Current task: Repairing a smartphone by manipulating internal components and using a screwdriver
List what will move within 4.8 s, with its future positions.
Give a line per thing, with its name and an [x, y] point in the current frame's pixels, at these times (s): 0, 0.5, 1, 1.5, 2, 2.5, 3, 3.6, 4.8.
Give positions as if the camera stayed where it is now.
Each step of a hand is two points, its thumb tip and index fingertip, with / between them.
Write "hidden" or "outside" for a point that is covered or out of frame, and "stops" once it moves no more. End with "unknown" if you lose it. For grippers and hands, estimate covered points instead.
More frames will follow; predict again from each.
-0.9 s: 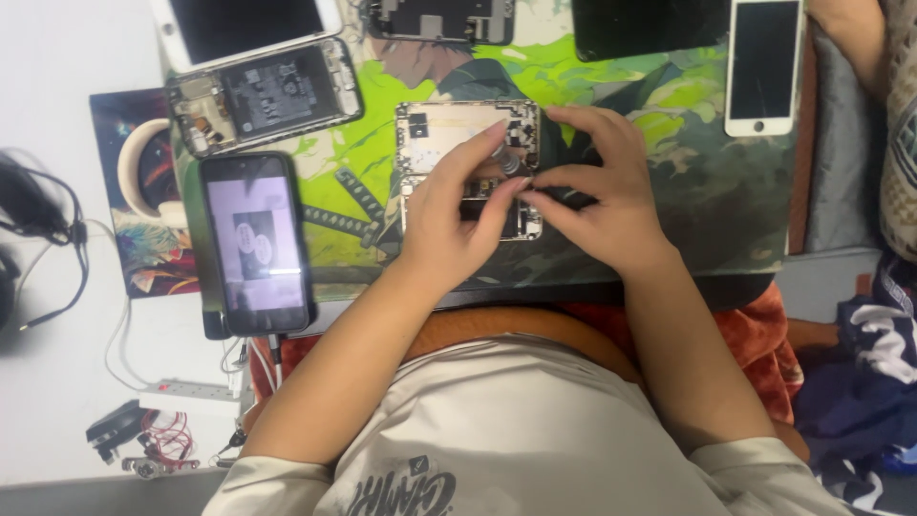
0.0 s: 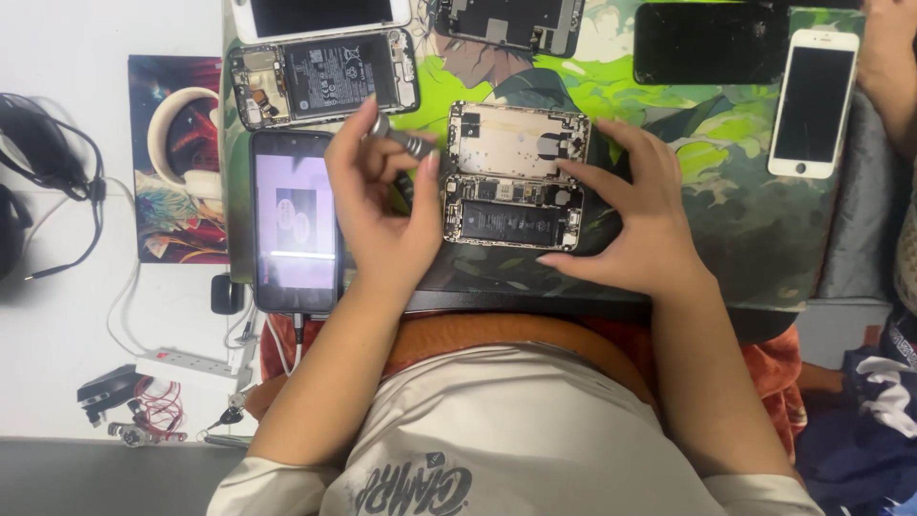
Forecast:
silver precision screwdriver: [413, 143] [430, 168] [410, 185] [421, 186] [425, 189] [431, 208] hidden hidden [473, 123]
left hand: [431, 154]/[380, 105] [444, 182]/[409, 141] [424, 195]/[385, 153] [432, 194]/[405, 153] [437, 198]/[411, 155] [432, 240]/[458, 200] [434, 258]/[466, 224] [445, 228]/[458, 207] [501, 134]/[438, 66]
right hand: [543, 254]/[557, 168] [541, 251]/[557, 183] [542, 252]/[562, 187] [541, 251]/[564, 188] [541, 250]/[562, 187] [541, 250]/[563, 185] [541, 250]/[565, 186] [541, 249]/[565, 185] [518, 183]/[532, 171]

